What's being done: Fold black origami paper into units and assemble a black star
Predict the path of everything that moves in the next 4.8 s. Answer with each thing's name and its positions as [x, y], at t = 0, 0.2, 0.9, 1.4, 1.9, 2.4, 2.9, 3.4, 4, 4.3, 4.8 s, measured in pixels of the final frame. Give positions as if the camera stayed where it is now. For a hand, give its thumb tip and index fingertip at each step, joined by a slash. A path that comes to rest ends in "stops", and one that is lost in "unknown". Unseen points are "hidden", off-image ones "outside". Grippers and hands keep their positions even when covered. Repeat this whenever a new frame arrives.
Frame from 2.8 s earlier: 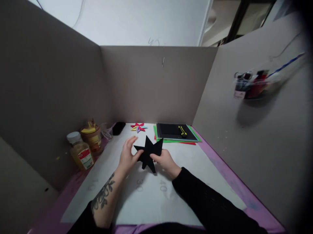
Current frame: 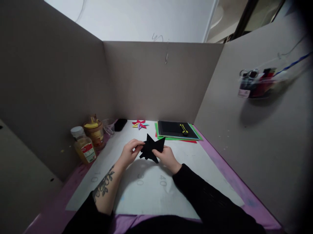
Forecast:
black origami star: [152, 148] [152, 147] [153, 147] [152, 147] [150, 149] [149, 154] [149, 154] [150, 151] stops
left hand: [142, 146]/[144, 145] [143, 147]/[145, 146] [145, 150]/[146, 146] [145, 149]/[146, 146] [143, 147]/[143, 149] [144, 149]/[143, 146] [144, 149]/[144, 147] [139, 140]/[137, 137] [150, 151]/[149, 149] stops
right hand: [154, 150]/[154, 151] [154, 150]/[154, 151] [156, 149]/[155, 151] [155, 150]/[154, 151] [153, 152]/[153, 153] [151, 157]/[151, 159] [150, 157]/[151, 158] [152, 151]/[153, 154] [154, 147]/[154, 148] stops

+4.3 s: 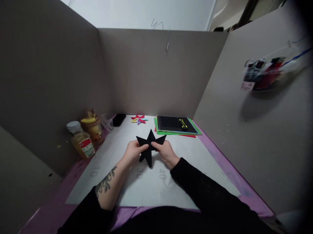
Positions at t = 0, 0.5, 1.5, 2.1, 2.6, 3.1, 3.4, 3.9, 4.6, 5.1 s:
black origami star: [150, 146] [150, 146] [150, 145] [149, 145] [148, 147] [148, 146] [147, 148] [142, 137] [148, 146] [150, 145]
left hand: [150, 146]/[148, 145] [150, 146]/[148, 145] [147, 147]/[149, 146] [145, 147]/[146, 147] [146, 148]/[145, 149] [146, 148]/[145, 149] [144, 148]/[144, 150] [140, 140]/[140, 139] [147, 143]/[146, 144] [142, 138]/[141, 137]
right hand: [152, 143]/[152, 143] [152, 141]/[152, 141] [152, 144]/[152, 144] [151, 145]/[151, 142] [152, 146]/[152, 148] [151, 147]/[151, 149] [151, 148]/[148, 149] [157, 146]/[154, 147] [149, 147]/[151, 148] [151, 145]/[152, 145]

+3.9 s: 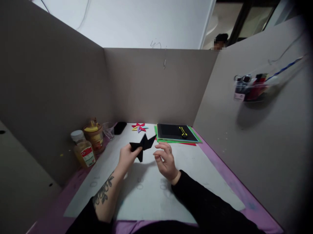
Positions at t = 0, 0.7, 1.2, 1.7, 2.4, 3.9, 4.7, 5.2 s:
black origami star: [143, 146] [148, 155] [151, 154] [149, 155] [129, 151] [132, 143] stops
left hand: [141, 148]/[140, 148] [147, 152]/[146, 153] [142, 147]/[142, 145] [149, 154]/[147, 152] [130, 148]/[127, 146] [139, 154]/[138, 148] [140, 155]/[138, 147] [137, 152]/[137, 147]
right hand: [157, 155]/[154, 156] [150, 156]/[151, 156] [152, 154]/[153, 154] [150, 152]/[151, 150] [147, 154]/[146, 152] [165, 139]/[165, 137] [167, 142]/[164, 136] [178, 130]/[177, 127]

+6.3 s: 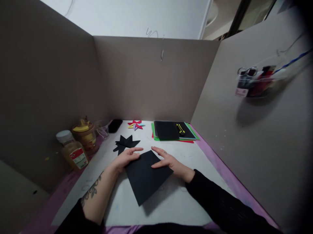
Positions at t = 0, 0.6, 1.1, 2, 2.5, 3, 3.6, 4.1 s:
black paper sheet: [147, 174] [148, 155] [149, 164] [155, 156] [157, 158] [159, 158] stops
left hand: [139, 152]/[142, 149] [144, 152]/[145, 147] [142, 154]/[144, 148] [147, 156]/[146, 150] [151, 158]/[150, 159] stops
right hand: [159, 170]/[153, 165] [160, 159]/[156, 157] [161, 172]/[155, 168] [162, 150]/[164, 153] [163, 151]/[166, 154] [165, 149]/[167, 144] stops

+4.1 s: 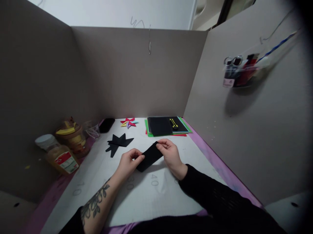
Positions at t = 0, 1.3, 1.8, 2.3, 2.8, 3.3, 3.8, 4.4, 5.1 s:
black paper sheet: [150, 157] [150, 148] [150, 148] [150, 149] [149, 149] [148, 148] [149, 149] [147, 151] [147, 146]
left hand: [144, 157]/[142, 157] [135, 149]/[130, 151] [136, 149]/[129, 149] [136, 149]/[130, 149] [136, 150]/[130, 149] [135, 148]/[130, 148] [135, 149]/[130, 148] [135, 149]/[129, 148] [133, 147]/[134, 149]

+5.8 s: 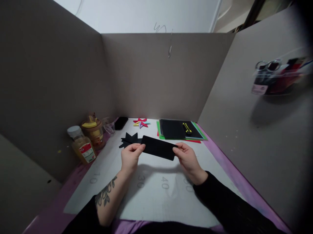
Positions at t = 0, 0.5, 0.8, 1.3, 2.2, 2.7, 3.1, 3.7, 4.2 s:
black paper sheet: [158, 148] [158, 147] [158, 148] [158, 148] [158, 147] [158, 147] [159, 149] [156, 137] [153, 135]
right hand: [173, 149]/[175, 147] [173, 149]/[175, 147] [173, 148]/[174, 146] [173, 147]/[173, 141] [173, 147]/[173, 142] [173, 147]/[173, 143] [173, 147]/[173, 142] [162, 151]/[162, 144] [146, 149]/[150, 151]

